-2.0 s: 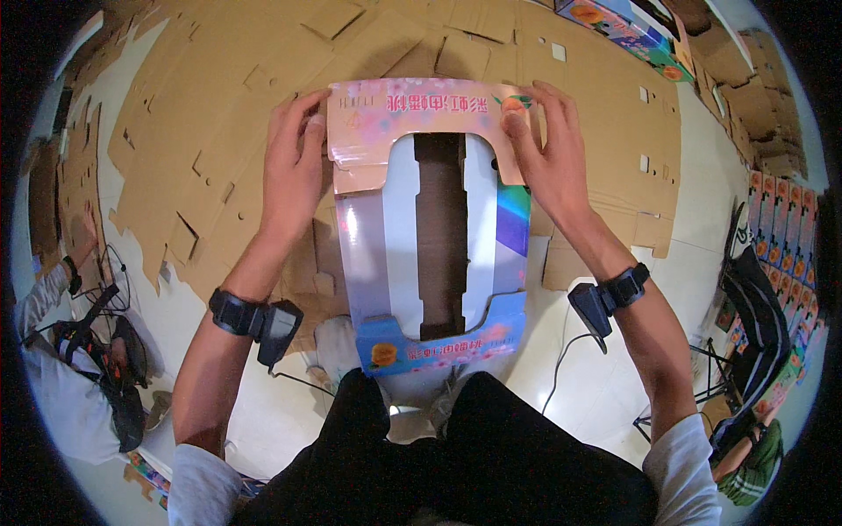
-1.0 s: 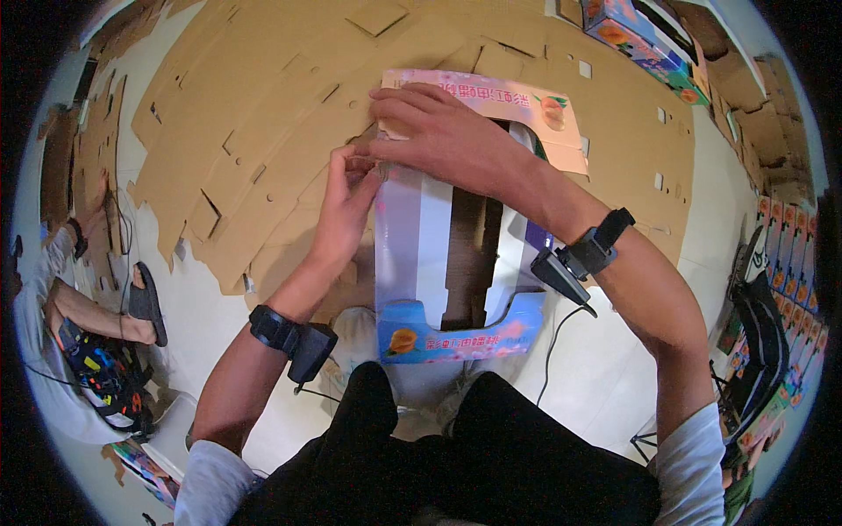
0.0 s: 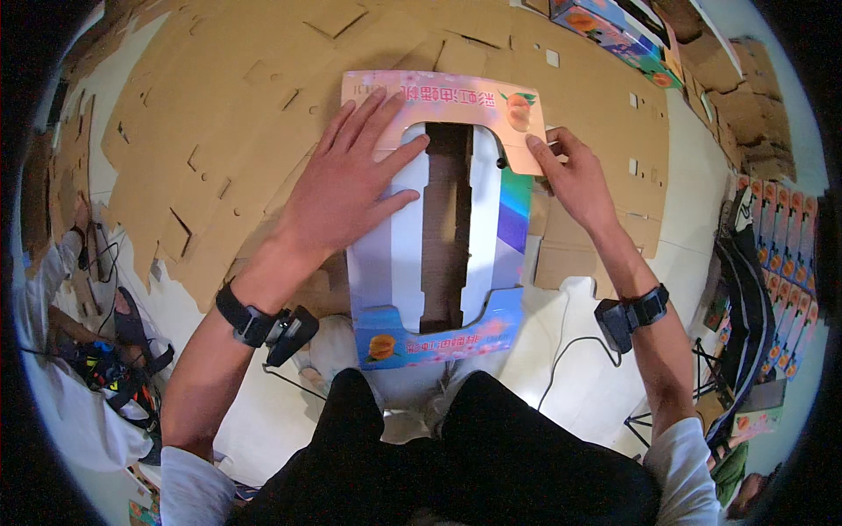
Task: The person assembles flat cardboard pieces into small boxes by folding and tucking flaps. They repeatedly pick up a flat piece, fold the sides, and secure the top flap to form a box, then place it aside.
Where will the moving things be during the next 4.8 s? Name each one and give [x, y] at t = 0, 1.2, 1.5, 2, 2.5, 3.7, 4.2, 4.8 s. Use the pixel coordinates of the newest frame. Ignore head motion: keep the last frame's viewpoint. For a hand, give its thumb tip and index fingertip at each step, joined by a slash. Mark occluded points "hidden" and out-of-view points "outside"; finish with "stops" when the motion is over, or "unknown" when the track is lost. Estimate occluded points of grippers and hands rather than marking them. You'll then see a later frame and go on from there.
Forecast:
colorful peach-print cardboard box: [441, 221] [418, 227] [416, 224] [412, 220] [412, 220] [718, 188] stops
colorful peach-print cardboard box: [234, 118] [234, 118] [234, 118] [234, 118] [234, 118] [234, 118] [284, 72] [492, 123]
left hand: [410, 187]/[416, 143] [401, 189]/[422, 118] [407, 177]/[414, 127] [335, 229]/[326, 207] [364, 263]/[327, 210] [241, 210]/[205, 185] [238, 244]/[211, 205] [330, 288]/[356, 217]
right hand: [529, 139]/[537, 150] [457, 205]/[483, 133] [470, 181]/[483, 138] [499, 215]/[511, 180] [484, 241]/[497, 210] [593, 236]/[588, 238] [576, 236]/[570, 239] [483, 287]/[472, 261]

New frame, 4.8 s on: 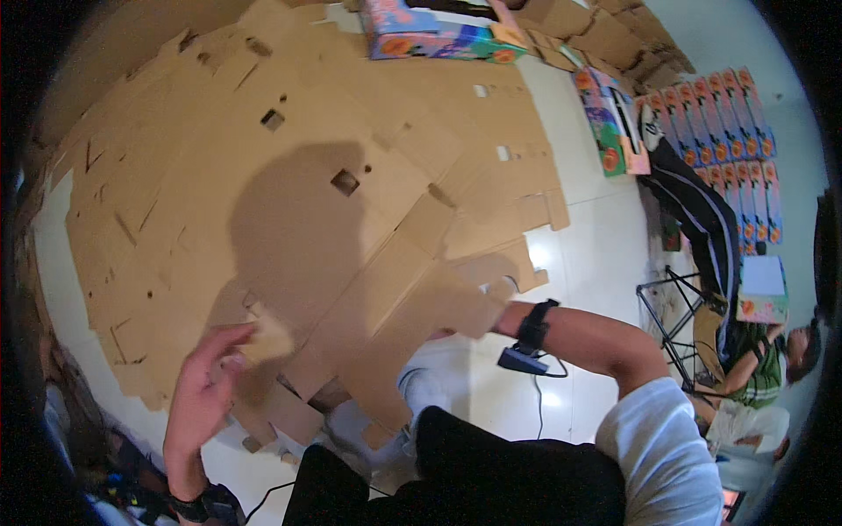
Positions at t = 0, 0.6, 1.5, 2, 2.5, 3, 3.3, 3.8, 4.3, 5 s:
colorful peach-print cardboard box: [309, 197] [287, 253] [268, 262] [271, 261] [273, 259] [283, 264] [288, 266] [282, 270] stops
left hand: [249, 380]/[244, 317] [270, 403]/[261, 360] [263, 391]/[236, 356] [267, 405]/[260, 377] [269, 412]/[272, 383] [274, 404]/[282, 380] [295, 403]/[301, 384] [259, 391]/[264, 356] [213, 402]/[184, 362] [250, 419]/[243, 413]
right hand: [392, 331]/[373, 313] [390, 269]/[372, 271] [476, 307]/[450, 287] [465, 303]/[430, 286] [449, 276]/[463, 223] [448, 265]/[427, 235] [415, 309]/[415, 295] [389, 304]/[349, 277] [393, 284]/[399, 247] [394, 307]/[400, 260]

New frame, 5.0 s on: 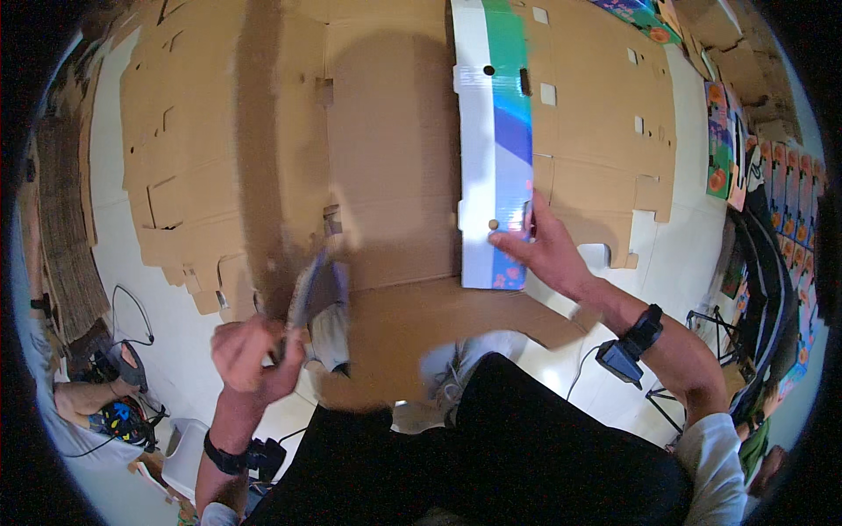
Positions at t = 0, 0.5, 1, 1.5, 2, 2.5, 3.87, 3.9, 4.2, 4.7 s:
colorful peach-print cardboard box: [401, 164] [417, 174] [416, 158] [422, 160] [415, 159] [427, 172] [413, 195] [413, 195] [413, 189] [417, 187]
left hand: [291, 331]/[286, 325] [340, 325]/[380, 297] [354, 291]/[314, 242] [347, 285]/[325, 239] [325, 277]/[282, 236] [326, 249]/[311, 215] [342, 281]/[344, 274] [342, 280]/[345, 273] [333, 242]/[322, 221] [309, 233]/[299, 199]
right hand: [495, 239]/[513, 190] [478, 243]/[495, 196] [505, 217]/[498, 188] [532, 243]/[538, 219] [507, 241]/[512, 220] [496, 244]/[515, 224] [500, 258]/[508, 241] [500, 258]/[508, 242] [499, 254]/[506, 242] [486, 276]/[500, 229]

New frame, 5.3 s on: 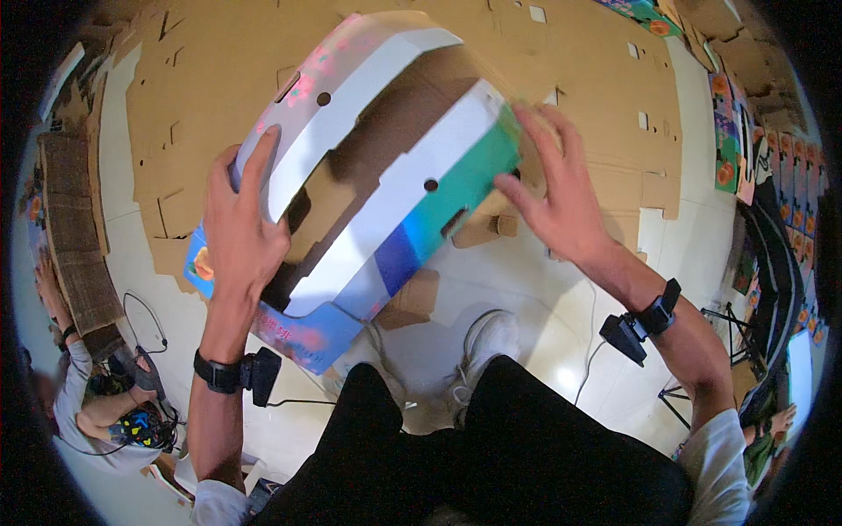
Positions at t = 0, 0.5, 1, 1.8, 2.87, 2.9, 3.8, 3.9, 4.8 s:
colorful peach-print cardboard box: [362, 191] [367, 252] [385, 203] [376, 243] [382, 269] [382, 269] [376, 232] [372, 235] [341, 241]
left hand: [272, 210]/[273, 130] [326, 204]/[364, 127] [346, 199]/[344, 123] [336, 202]/[350, 138] [351, 225]/[371, 162] [350, 224]/[370, 163] [362, 217]/[385, 141] [362, 215]/[385, 140] [367, 212]/[388, 141]
right hand: [501, 182]/[521, 123] [461, 274]/[475, 260] [513, 152]/[472, 170] [520, 311]/[510, 287] [523, 212]/[539, 187] [525, 211]/[539, 189] [500, 177]/[496, 128] [485, 161]/[488, 110] [443, 139]/[447, 109]

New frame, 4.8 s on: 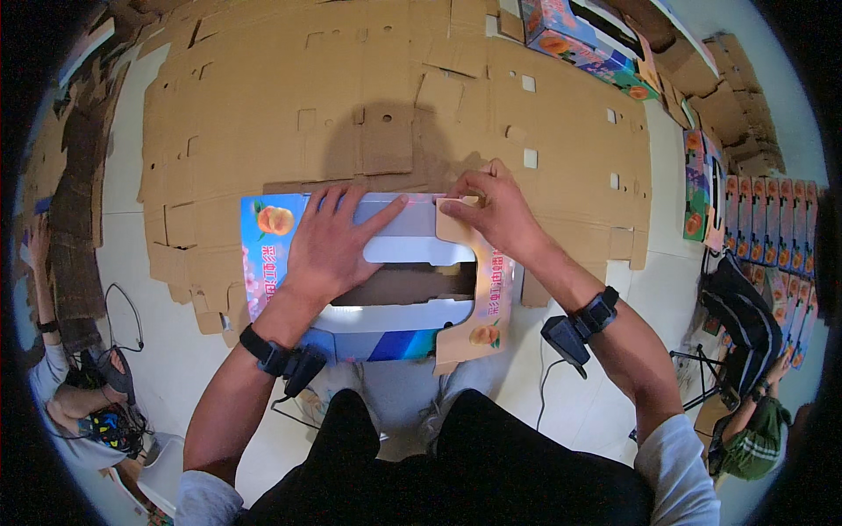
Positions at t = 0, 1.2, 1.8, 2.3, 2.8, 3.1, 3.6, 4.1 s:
colorful peach-print cardboard box: [382, 279] [379, 276] [412, 257] [681, 225] [682, 237] stops
colorful peach-print cardboard box: hidden hidden hidden [264, 155] [265, 155] [265, 151] [282, 141] [389, 189]
left hand: [375, 256]/[402, 199] [381, 244]/[401, 185] [377, 206]/[393, 146] [241, 242]/[211, 224] [205, 247]/[212, 244] [193, 242]/[205, 243] [215, 249]/[208, 246] [303, 316]/[304, 289]
right hand: [447, 201]/[451, 175] [449, 348]/[428, 319] [478, 337]/[456, 280] [652, 276]/[665, 263] [590, 253]/[589, 245] [512, 242]/[511, 234] [369, 175]/[369, 177] [499, 293]/[498, 282]

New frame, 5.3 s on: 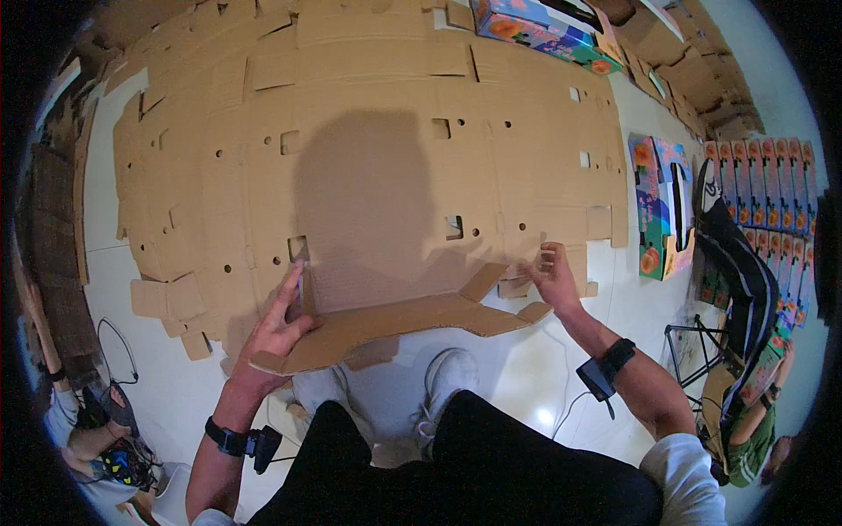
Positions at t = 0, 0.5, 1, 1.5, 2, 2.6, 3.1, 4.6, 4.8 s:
colorful peach-print cardboard box: [371, 195] [375, 207] [354, 208] [361, 207] [402, 212] [359, 223] [365, 213] stops
left hand: [313, 332]/[314, 280] [308, 339]/[328, 312] [233, 331]/[225, 287] [223, 333]/[224, 309] [255, 345]/[202, 280] [323, 360]/[366, 339] [321, 371]/[326, 336] [310, 324]/[282, 291] [299, 315]/[283, 284]
right hand: [529, 261]/[540, 243] [487, 323]/[472, 308] [455, 303]/[443, 265] [457, 276]/[465, 234] [508, 292]/[518, 246] [427, 310]/[449, 260] [432, 306]/[448, 268] [459, 282]/[461, 249] [457, 282]/[458, 250]

